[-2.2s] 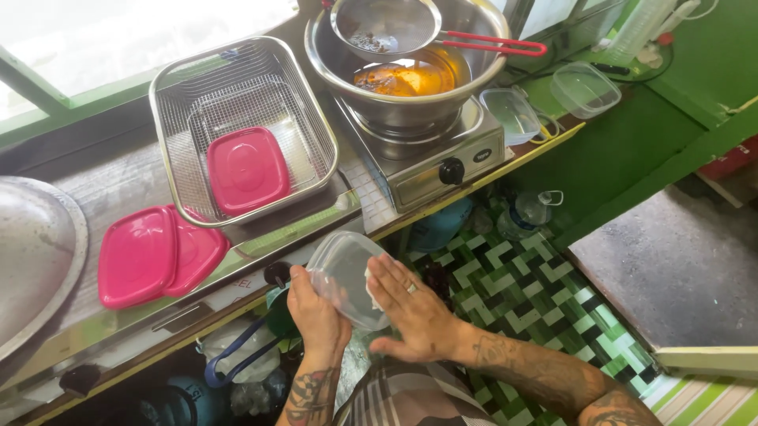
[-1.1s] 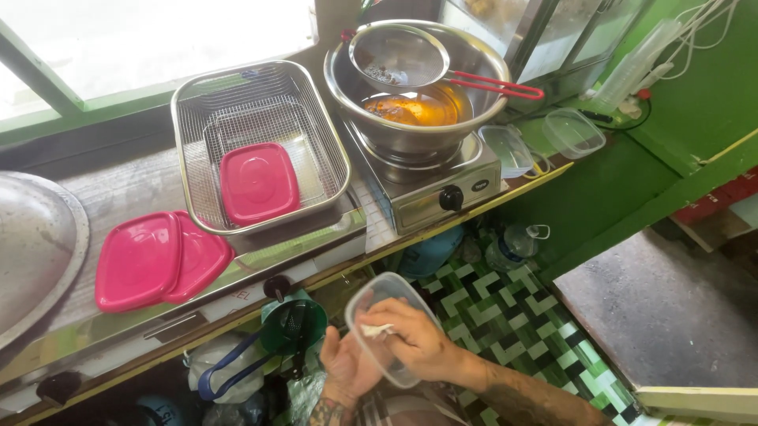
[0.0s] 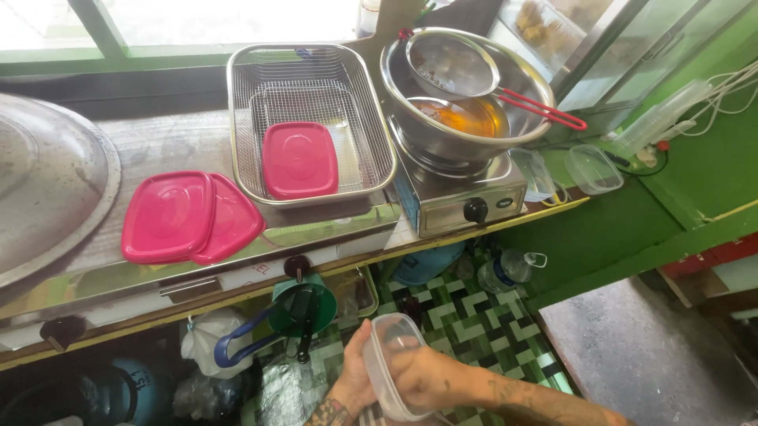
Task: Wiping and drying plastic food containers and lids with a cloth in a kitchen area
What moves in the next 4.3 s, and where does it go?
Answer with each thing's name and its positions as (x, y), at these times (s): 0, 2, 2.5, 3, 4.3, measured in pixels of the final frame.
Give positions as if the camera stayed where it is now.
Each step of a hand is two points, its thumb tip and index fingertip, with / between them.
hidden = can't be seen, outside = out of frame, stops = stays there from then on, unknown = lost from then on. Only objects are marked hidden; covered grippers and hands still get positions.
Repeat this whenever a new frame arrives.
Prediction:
clear plastic container: (398, 367) (612, 182) (568, 165) (570, 174) (570, 174)
pink plastic lid: (300, 160) (300, 160) (300, 160) (300, 160) (174, 152)
small crumpled white tissue: hidden (579, 211) (551, 233) (528, 251) (391, 321)
right hand: (397, 394)/(400, 403) (580, 221)/(581, 211) (565, 187)/(560, 186) (521, 262)/(516, 255) (403, 324)/(387, 313)

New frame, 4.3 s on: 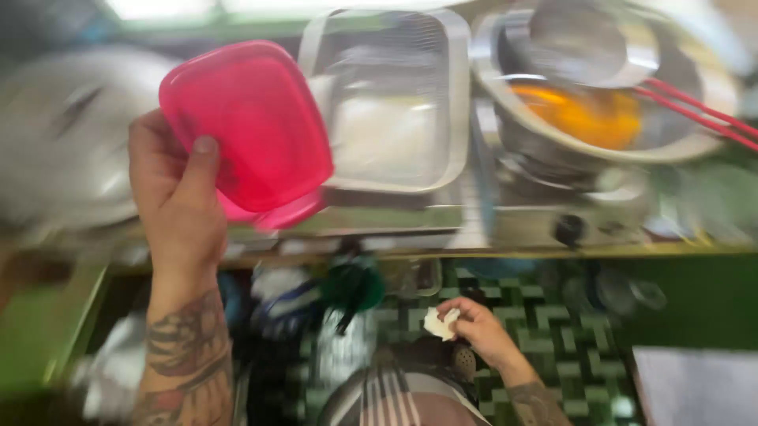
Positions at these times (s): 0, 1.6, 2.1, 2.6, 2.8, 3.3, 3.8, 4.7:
pink plastic lid: (249, 125) hidden hidden (579, 235) (562, 252) (480, 307) (451, 366) (418, 342)
white paper napkin: hidden hidden hidden (632, 262) (579, 231) (520, 294) (458, 354) outside
right hand: (452, 329)/(438, 313) outside outside (663, 331)/(660, 300) (566, 373)/(570, 243) (512, 298)/(498, 272) outside/(431, 332) outside/(399, 410)

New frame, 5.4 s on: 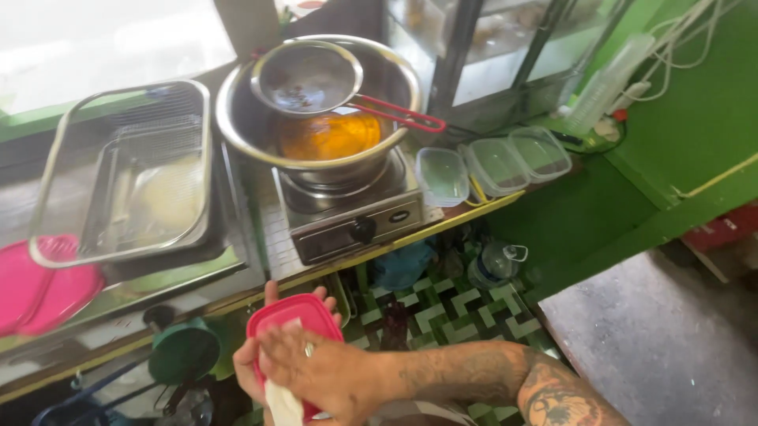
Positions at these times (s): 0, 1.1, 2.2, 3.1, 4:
clear plastic container: (442, 176) (458, 203) (478, 269) (434, 249) (450, 183)
pink plastic lid: (295, 343) (402, 306) (434, 326) (414, 313) (432, 225)
white paper napkin: (282, 391) (482, 210) (460, 222) (468, 284) (469, 211)
left hand: (256, 343)/(275, 283) (402, 238)/(418, 236) (458, 250)/(450, 239) (393, 238)/(420, 233) (446, 208)/(413, 183)
right hand: outside/(263, 355) (470, 225)/(464, 225) (466, 220)/(456, 193) (446, 289)/(431, 276) (479, 209)/(461, 195)

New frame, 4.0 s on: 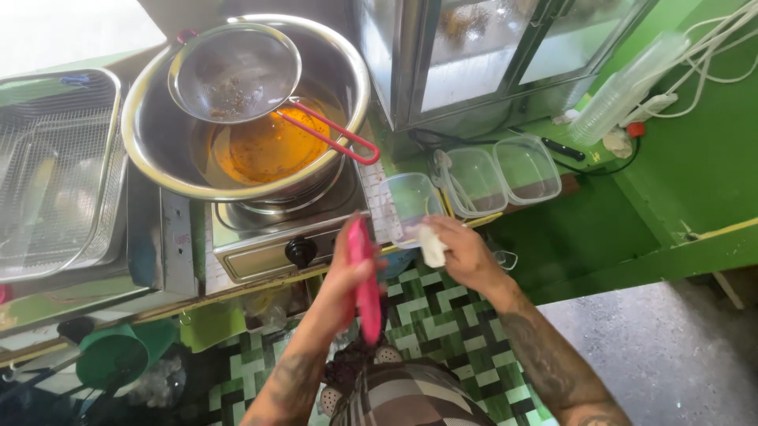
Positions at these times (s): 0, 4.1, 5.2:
pink plastic lid: hidden outside (193, 395)
white paper napkin: (430, 245) (366, 369) (232, 336)
left hand: (373, 269)/(357, 219) outside (190, 376)/(204, 387)
right hand: (442, 244)/(424, 225) (362, 354)/(371, 353) (198, 401)/(249, 315)

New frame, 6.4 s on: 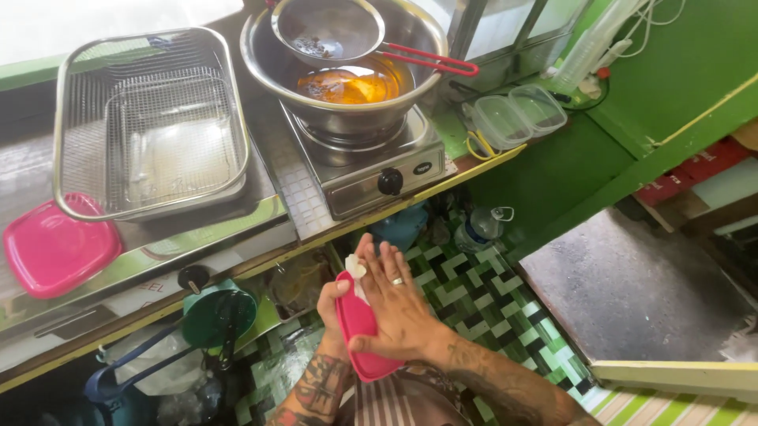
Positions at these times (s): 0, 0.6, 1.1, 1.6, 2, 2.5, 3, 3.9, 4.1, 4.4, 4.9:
clear plastic container: (501, 122) (501, 122) (501, 122) (501, 122) (501, 122) (501, 122) (501, 122) (501, 122) (501, 122) (495, 126) (537, 133)
pink plastic lid: (365, 328) (364, 317) (351, 312) (337, 288) (379, 313) (419, 266) (499, 207) (538, 157) (544, 163) (540, 164) (545, 154)
white paper napkin: (355, 273) (350, 298) (348, 255) (348, 293) (376, 254) (440, 254) (538, 177) (568, 134) (565, 146) (582, 165) (583, 157)
left hand: (345, 281)/(370, 235) (353, 284)/(373, 227) (330, 272)/(338, 205) (302, 247)/(312, 247) (359, 252)/(369, 241) (388, 228)/(396, 236) (456, 199)/(460, 216) (515, 141)/(528, 155) (528, 122)/(530, 142) (483, 126)/(462, 129) (532, 147)/(512, 117)
right hand: (351, 352)/(359, 260) (352, 392)/(352, 282) (339, 319)/(353, 231) (340, 370)/(351, 269) (365, 310)/(373, 234) (434, 285)/(428, 278) (520, 201)/(514, 194) (534, 165)/(565, 134) (549, 156)/(554, 153) (573, 156)/(565, 157) (568, 153)/(562, 147)

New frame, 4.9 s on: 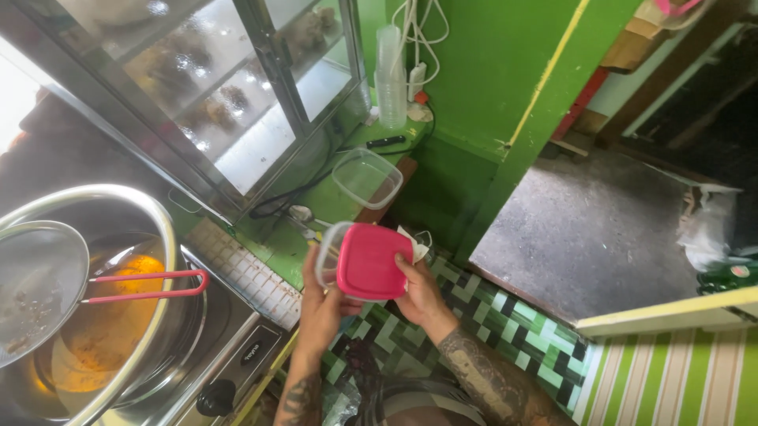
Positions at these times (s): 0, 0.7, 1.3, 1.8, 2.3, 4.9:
clear plastic container: (346, 257) (440, 366) (492, 398) (513, 392) outside hidden
pink plastic lid: (374, 262) (451, 363) (505, 399) (528, 393) outside hidden
white paper napkin: (415, 245) (512, 364) (578, 422) (603, 408) outside hidden
left hand: (343, 284)/(313, 250) (419, 345)/(419, 309) (476, 359)/(478, 345) (519, 333)/(524, 328) (482, 356)/(471, 361) outside
right hand: (395, 254)/(391, 239) (486, 375)/(485, 345) outside/(558, 404) (567, 419)/(606, 407) outside unknown

